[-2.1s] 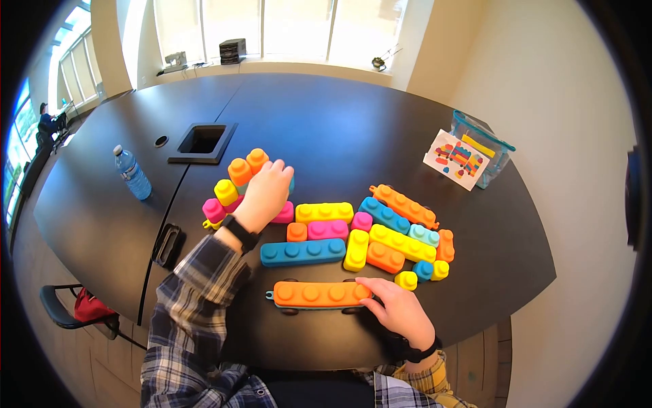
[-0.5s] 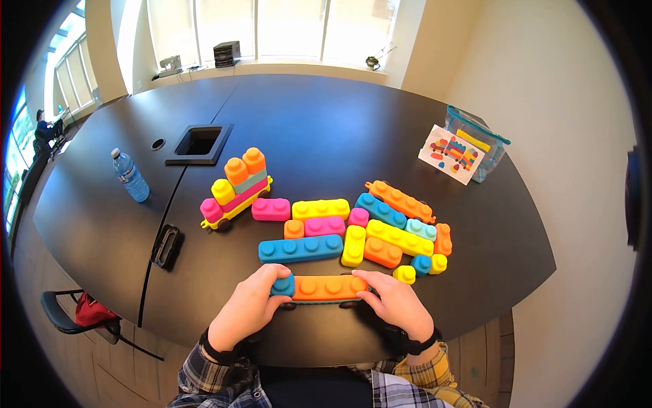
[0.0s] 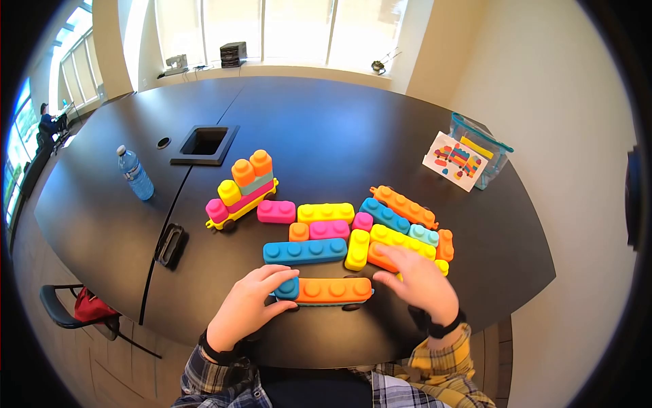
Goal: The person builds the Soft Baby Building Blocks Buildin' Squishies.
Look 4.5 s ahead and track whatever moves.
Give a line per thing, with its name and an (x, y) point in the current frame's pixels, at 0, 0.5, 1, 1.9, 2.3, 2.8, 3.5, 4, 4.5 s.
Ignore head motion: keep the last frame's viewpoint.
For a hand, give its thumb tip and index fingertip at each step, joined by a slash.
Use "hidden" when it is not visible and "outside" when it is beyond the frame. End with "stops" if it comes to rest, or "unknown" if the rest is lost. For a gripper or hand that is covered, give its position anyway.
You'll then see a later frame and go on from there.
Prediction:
yellow three-stud block: (325, 212) (324, 212) (347, 222) (337, 281) (337, 282) (338, 283) (336, 284) (334, 284) (341, 285)
pink two-stud block: (276, 211) (276, 211) (276, 211) (276, 211) (276, 211) (276, 211) (280, 212) (288, 232) (299, 275)
right hand: (376, 272)/(380, 246) (348, 210)/(350, 203) (378, 227)/(381, 212) (353, 291)/(350, 267) (351, 295)/(349, 270) (362, 291)/(365, 270) unknown

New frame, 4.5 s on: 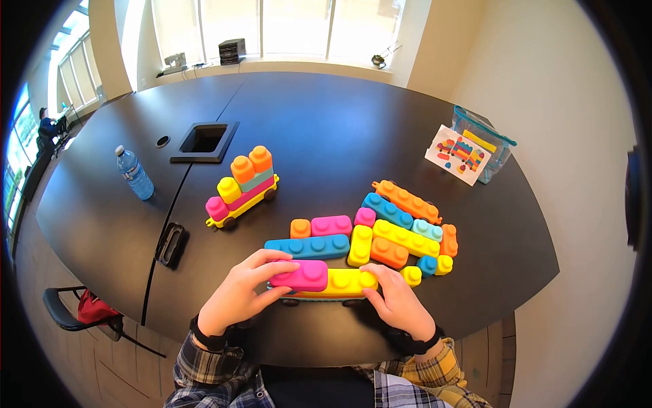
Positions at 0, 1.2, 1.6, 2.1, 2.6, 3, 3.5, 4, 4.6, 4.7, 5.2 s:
yellow three-stud block: (343, 283) (343, 282) (343, 282) (336, 288) (333, 294) (334, 295) (336, 295) (335, 293) (332, 294) stops
pink two-stud block: (300, 274) (297, 276) (298, 277) (298, 277) (299, 277) (299, 276) (303, 277) (300, 276) (299, 276) (299, 276) (300, 290)
pink two-stud block: (331, 224) (331, 224) (330, 226) (356, 269) (352, 277) (353, 277) (358, 280) (359, 277) (357, 279) (356, 280) (349, 296)
blue four-stud block: (308, 246) (308, 246) (308, 246) (308, 246) (308, 246) (308, 246) (308, 246) (308, 246) (308, 246) (298, 238) (326, 264)
left hand: (288, 291)/(297, 265) (302, 288)/(295, 261) (303, 287)/(295, 260) (305, 288)/(296, 261) (306, 288)/(296, 260) (307, 287)/(297, 260) (308, 288)/(299, 261) (288, 277)/(292, 248) (279, 255)/(280, 236) (275, 251)/(274, 227) (287, 277)/(282, 243)
right hand: (362, 288)/(363, 267) (357, 225)/(358, 214) (346, 223)/(344, 215) (378, 268)/(378, 251) (354, 284)/(351, 260) (352, 285)/(348, 260) (365, 284)/(371, 258) (363, 284)/(369, 258) (362, 284)/(369, 258) (363, 284)/(368, 257) (362, 278)/(375, 241)

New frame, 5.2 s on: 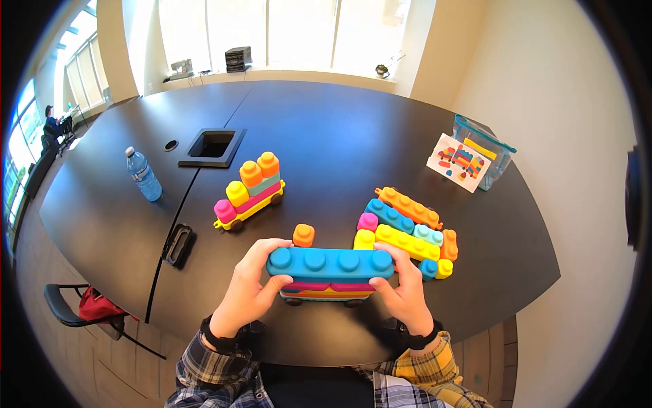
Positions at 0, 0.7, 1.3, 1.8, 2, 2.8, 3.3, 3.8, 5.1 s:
teal wheeled base with long orange block: (327, 298) (328, 296) (328, 296) (328, 296) (327, 297) (328, 298) (328, 297) (326, 298) (331, 195)
yellow three-stud block: (334, 294) (334, 292) (334, 292) (334, 292) (333, 293) (335, 293) (336, 293) (333, 294) (341, 188)
pink two-stud block: (306, 287) (309, 286) (309, 286) (309, 287) (308, 288) (306, 289) (306, 289) (306, 289) (317, 176)
pink two-stud block: (352, 288) (352, 287) (352, 286) (352, 288) (351, 289) (353, 290) (354, 289) (352, 290) (352, 180)
blue four-stud block: (330, 263) (332, 266) (333, 264) (333, 269) (332, 270) (334, 271) (335, 270) (336, 270) (339, 162)
orange one-stud block: (304, 236) (304, 236) (304, 236) (304, 236) (304, 236) (303, 236) (297, 226) (287, 262) (306, 146)
left hand: (293, 274)/(289, 242) (295, 276)/(289, 244) (293, 273)/(289, 242) (292, 281)/(289, 246) (293, 284)/(290, 248) (296, 243)/(302, 221) (291, 242)/(299, 216) (280, 282)/(292, 241) (301, 171)/(298, 150)
right hand: (365, 276)/(377, 242) (367, 277)/(378, 246) (370, 271)/(376, 243) (368, 280)/(377, 251) (367, 283)/(376, 253) (369, 282)/(377, 251) (370, 283)/(377, 252) (369, 283)/(377, 252) (363, 176)/(372, 156)

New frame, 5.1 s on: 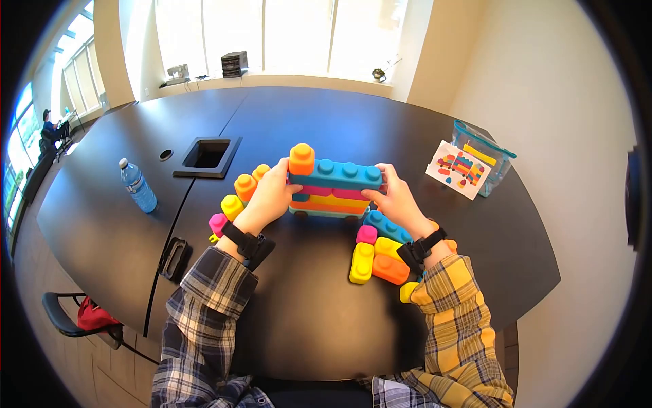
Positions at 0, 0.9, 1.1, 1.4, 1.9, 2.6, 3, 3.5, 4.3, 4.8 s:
yellow train car with stepped blocks: (238, 201) (254, 204) (256, 206) (260, 207) (246, 218) stops
orange wheeled base: hidden hidden hidden hidden (400, 215) (394, 236) (322, 310) (323, 308) (334, 307) (335, 307)
blue three-stud block: (385, 225) (385, 225) (385, 225) (385, 225) (385, 225) (385, 225) (385, 225) (385, 225) (389, 226) (399, 221)
left hand: (298, 184)/(294, 162) (253, 200)/(256, 171) (256, 204)/(259, 174) (262, 204)/(263, 174) (282, 277)/(286, 257) (288, 299)/(281, 266) (309, 326)/(308, 287) (305, 322)/(309, 295) stops
right hand: (362, 189)/(371, 168) (358, 190)/(364, 164) (358, 190)/(364, 164) (358, 191)/(364, 164) (411, 217)/(412, 200) (413, 257)/(412, 229) (345, 319)/(336, 295) (347, 317)/(342, 292) (407, 238)/(414, 229) (416, 228)/(421, 220)

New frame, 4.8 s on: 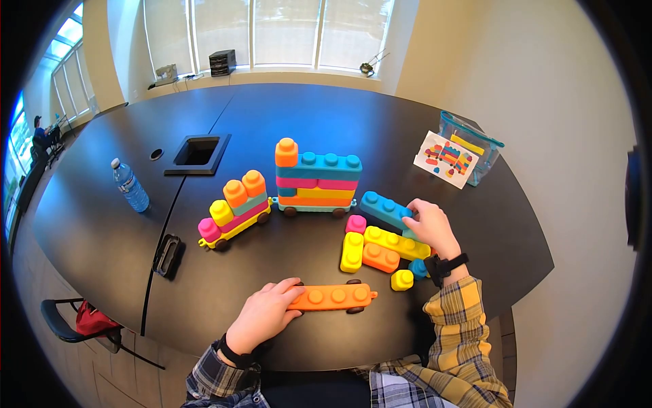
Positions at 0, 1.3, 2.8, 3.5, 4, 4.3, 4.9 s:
orange wheeled base: (327, 297) (328, 307) (323, 307) (322, 307) (321, 307) (320, 307) (312, 307)
blue three-stud block: (387, 210) (315, 296) (314, 295) (313, 295) (312, 295) (312, 294) (334, 292)
yellow one-stud block: (402, 279) (402, 279) (361, 293) stops
orange two-stud block: (381, 257) (381, 257) (381, 257) (381, 257) (381, 257) (383, 251) (301, 290)
left hand: (299, 313)/(302, 287) (292, 303)/(292, 285) (294, 302)/(292, 283) (292, 303)/(291, 283) (292, 303)/(287, 281) (293, 306)/(287, 282) (285, 301)/(282, 272)
right hand: (405, 217)/(409, 209) (341, 301)/(341, 284) (364, 297)/(368, 284) (361, 298)/(366, 285) (393, 264)/(401, 256) (392, 258)/(400, 245) (318, 296)/(321, 279)

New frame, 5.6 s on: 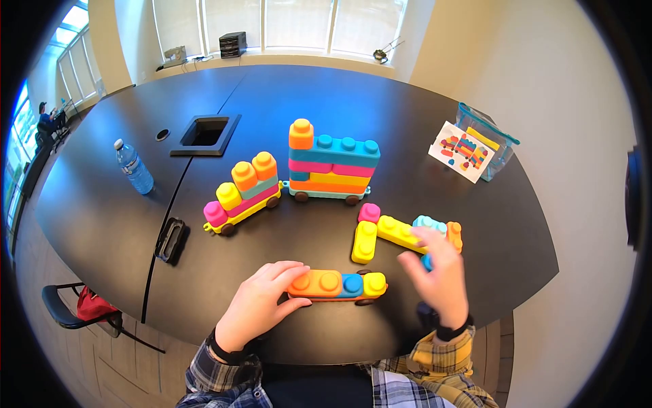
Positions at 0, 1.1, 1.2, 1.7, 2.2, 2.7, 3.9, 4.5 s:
blue three-stud block: (350, 286) (353, 279) (353, 280) (339, 291) (336, 291) (336, 290) (332, 292) (326, 290)
orange two-stud block: (454, 236) (430, 230) (387, 268) (370, 276) (368, 276) (367, 275) (369, 275) (354, 284)
yellow two-stud block: (364, 242) (364, 242) (364, 242) (364, 242) (364, 242) (364, 242) (337, 238) (316, 270)
left hand: (304, 295)/(304, 267) (306, 288)/(308, 260) (308, 288)/(310, 261) (307, 289)/(308, 261) (306, 287)/(307, 260) (304, 287)/(304, 259) (307, 286)/(302, 241) (301, 282)/(299, 246)
right hand: (403, 255)/(413, 232) (444, 245)/(448, 226) (407, 276)/(403, 254) (372, 285)/(371, 261) (368, 285)/(367, 260) (370, 285)/(369, 257) (367, 253)/(356, 238) (349, 276)/(331, 266)

